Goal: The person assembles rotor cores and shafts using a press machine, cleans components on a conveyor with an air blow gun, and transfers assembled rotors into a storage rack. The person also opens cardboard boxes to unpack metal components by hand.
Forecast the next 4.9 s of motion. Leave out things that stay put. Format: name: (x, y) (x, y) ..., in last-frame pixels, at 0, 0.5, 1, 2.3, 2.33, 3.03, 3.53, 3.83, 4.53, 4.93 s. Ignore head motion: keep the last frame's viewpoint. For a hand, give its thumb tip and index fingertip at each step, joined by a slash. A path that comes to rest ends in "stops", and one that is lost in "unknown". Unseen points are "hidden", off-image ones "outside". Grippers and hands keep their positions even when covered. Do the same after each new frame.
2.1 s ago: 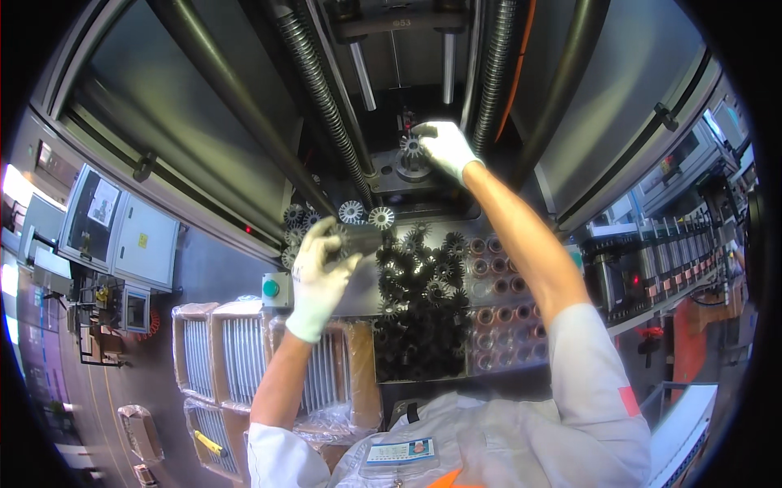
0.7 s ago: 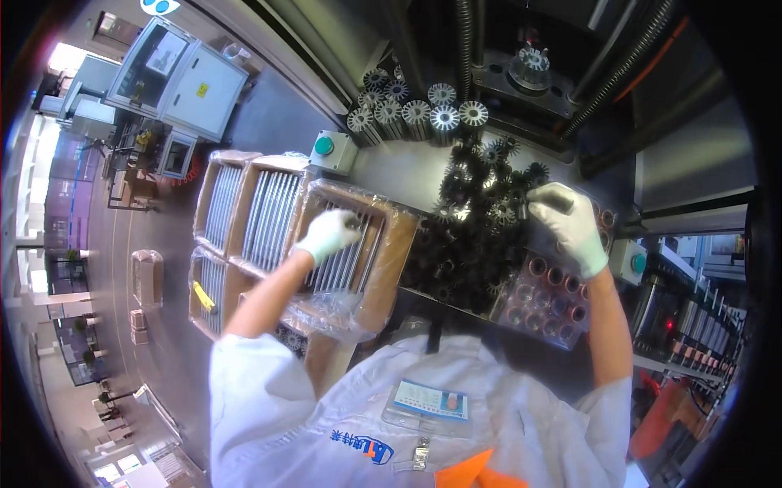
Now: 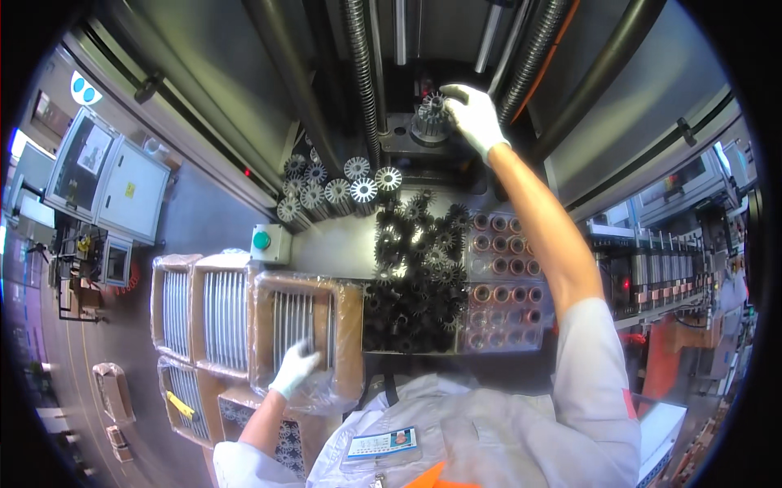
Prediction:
steel shaft: (308, 332) (330, 217) (428, 30) hidden hidden hidden hidden hidden hidden hidden
left hand: (320, 353)/(316, 344) (348, 246)/(341, 233) (441, 40)/(427, 51) (331, 440)/(323, 423) (328, 443)/(318, 427) outside outside outside outside outside
right hand: (452, 104)/(443, 94) (458, 127)/(440, 105) (530, 275)/(529, 256) (573, 246)/(569, 229) (580, 246)/(576, 227) outside outside outside outside outside/(256, 486)

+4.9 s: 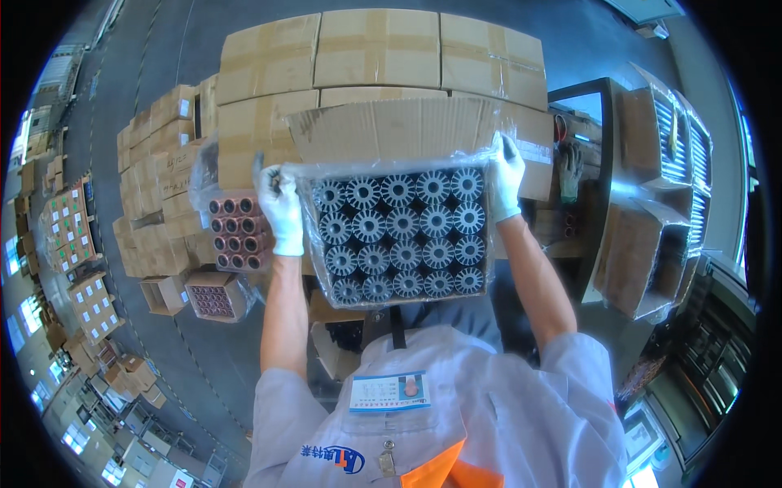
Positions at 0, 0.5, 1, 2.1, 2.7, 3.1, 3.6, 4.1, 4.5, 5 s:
slotted steel rotor core: hidden hidden hidden hidden (692, 331) (692, 331) (692, 331) (699, 343) (630, 412) (606, 422)
copper commutator ring: hidden hidden hidden hidden hidden (632, 375) (679, 347) (693, 326) (692, 320) (688, 322)
open cardboard box of rotor cores: (398, 234) (393, 239) (404, 231) (354, 213) hidden hidden hidden hidden hidden hidden
clear plastic box liner: (396, 220) (392, 228) (399, 221) (349, 205) hidden hidden hidden hidden hidden hidden
left hand: (288, 169)/(287, 167) (304, 172)/(304, 175) (305, 250)/(315, 239) (286, 273)/(287, 277) (622, 377)/(628, 373) (622, 381)/(624, 378) (680, 347)/(676, 344) (689, 328)/(691, 324) (688, 323)/(690, 319) (681, 324)/(688, 319)
right hand: (496, 134)/(490, 132) (471, 143)/(469, 140) (487, 252)/(477, 247) (444, 220)/(440, 219) (573, 364)/(570, 357) (582, 405)/(581, 401) (683, 344)/(685, 352) (698, 338)/(695, 340) (631, 407)/(627, 413) (610, 419)/(599, 420)

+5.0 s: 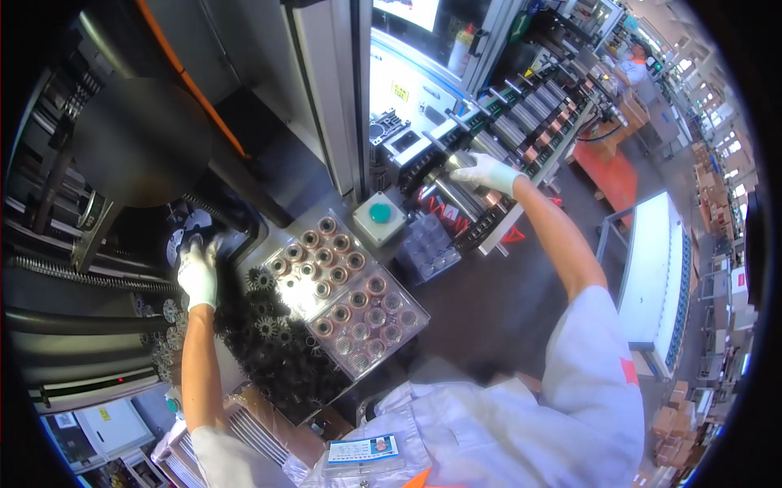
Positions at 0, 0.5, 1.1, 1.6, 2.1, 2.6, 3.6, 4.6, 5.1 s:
slotted steel rotor core: (462, 163) (427, 213) (427, 213) (427, 213) hidden hidden hidden hidden hidden
slotted steel rotor core: (170, 371) (170, 371) (168, 373) (179, 377) (174, 365) (135, 253) (166, 238) stops
steel shaft: hidden hidden hidden hidden hidden hidden (239, 448) (268, 431) (200, 415)
black plastic spoked end cap: hidden hidden (227, 344) (223, 337) (160, 227) (157, 242) hidden hidden hidden
black plastic spoked end cap: hidden hidden hidden hidden hidden hidden (226, 296) (158, 237) (162, 223)
left hand: (213, 246)/(194, 236) (198, 276)/(180, 258) (185, 376)/(170, 369) (191, 380)/(178, 379) (190, 375)/(171, 379) (150, 255)/(132, 254) (155, 323)/(137, 314) (292, 441)/(293, 440) (226, 414)/(222, 409)
right hand: (455, 175)/(465, 164) (303, 331)/(285, 310) (262, 333)/(250, 332) (251, 322)/(233, 309) (178, 209)/(165, 207) (232, 266)/(223, 250) (229, 304)/(223, 282) (190, 248)/(181, 238) (166, 200)/(154, 197)

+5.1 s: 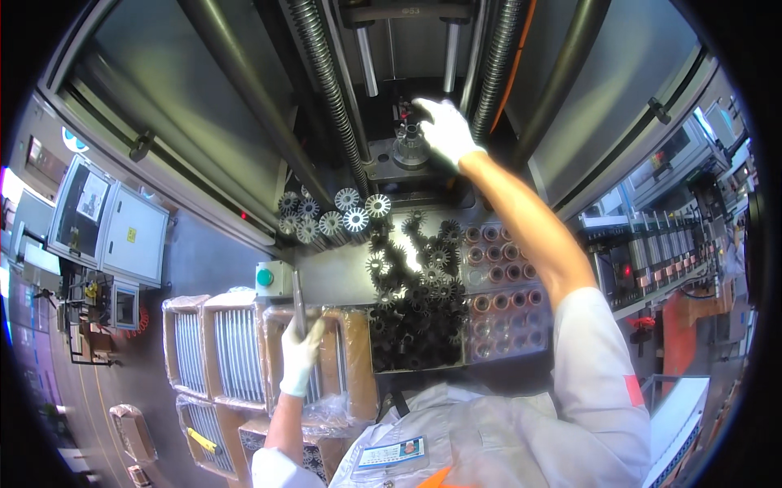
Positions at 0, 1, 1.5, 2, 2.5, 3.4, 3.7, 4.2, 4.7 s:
slotted steel rotor core: hidden hidden hidden hidden (256, 457) (253, 439) (251, 439) (287, 336) (290, 283)
steel shaft: (299, 305) (430, 39) hidden hidden hidden hidden hidden hidden hidden
black plastic spoked end cap: (411, 132) (425, 136) (433, 139) (433, 139) hidden hidden hidden hidden hidden
copper commutator ring: hidden (486, 309) (486, 309) (472, 304) (469, 336) (327, 484) (324, 482) (323, 482) outside
left hand: (319, 322)/(315, 314) (375, 38)/(387, 47) (485, 322)/(484, 301) (474, 316)/(472, 306) (475, 349)/(466, 342) (334, 487)/(327, 487) (330, 484)/(323, 483) (329, 484)/(321, 483) outside
right hand: (428, 120)/(415, 108) (563, 305)/(558, 294) (565, 263)/(558, 246) (527, 339)/(521, 326) (523, 322)/(514, 308) (291, 440)/(274, 440) (283, 453)/(266, 453) (298, 346)/(292, 327) (291, 285)/(272, 276)

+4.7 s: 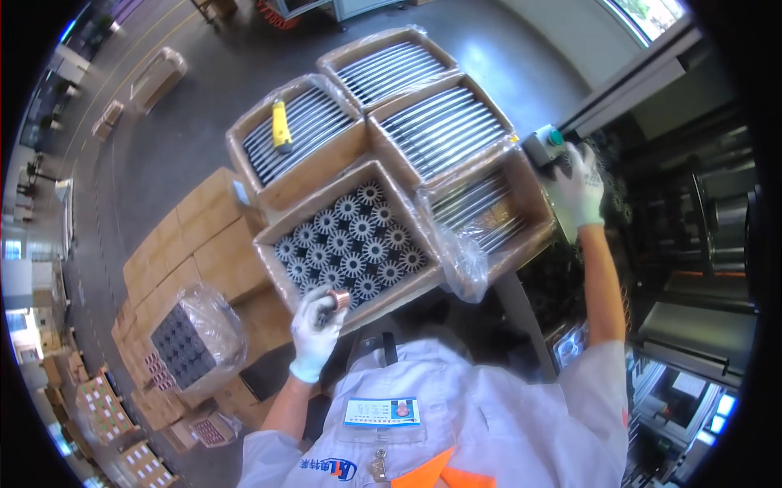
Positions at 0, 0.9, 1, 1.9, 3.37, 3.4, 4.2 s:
slotted steel rotor core: (565, 165) hidden hidden (580, 172) stops
slotted steel rotor core: hidden (369, 233) (366, 229) (591, 183) hidden hidden hidden
copper commutator ring: (341, 299) (344, 300) (339, 300) (531, 302) (637, 214) stops
left hand: (343, 311)/(333, 306) (347, 311)/(335, 305) (342, 310)/(332, 305) (526, 310)/(528, 301) (635, 220)/(636, 216) (634, 220)/(635, 217) (627, 228)/(633, 217)
right hand: (564, 166)/(568, 148) (390, 265)/(380, 251) (385, 273)/(378, 256) (586, 183)/(598, 174) (619, 397)/(619, 409) (619, 402)/(618, 414) (598, 303)/(608, 290)

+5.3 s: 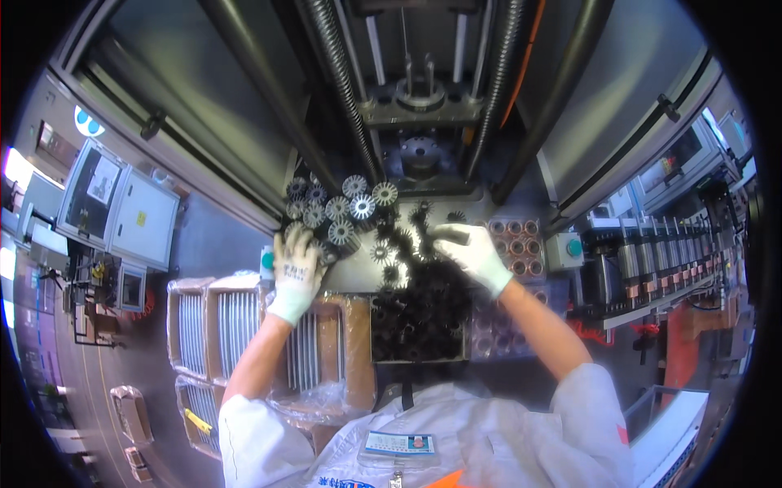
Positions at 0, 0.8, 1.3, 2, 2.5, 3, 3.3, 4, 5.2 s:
slotted steel rotor core: (299, 238) (386, 148) (423, 117) (419, 136) stops
steel shaft: hidden hidden hidden (310, 342) (326, 339) (288, 324) (318, 263) (417, 63) hidden
black plastic spoked end cap: (434, 242) (419, 126) hidden hidden hidden hidden hidden hidden hidden
black plastic spoked end cap: hidden hidden hidden (385, 254) (422, 240) (424, 122) (421, 125) hidden (409, 123)
left hand: (320, 268)/(315, 253) (384, 168)/(367, 154) (422, 123)/(415, 106) (316, 326)/(307, 317) (330, 349)/(318, 343) (302, 342)/(304, 336) (336, 280)/(335, 273) (434, 68)/(417, 87) (498, 311)/(493, 304)
right hand: (438, 243)/(429, 229) (434, 132)/(439, 116) (463, 261)/(457, 248) (395, 270)/(391, 269) (424, 240)/(415, 230) (436, 120)/(428, 110) (432, 123)/(426, 112) (505, 243)/(495, 219) (567, 281)/(566, 263)

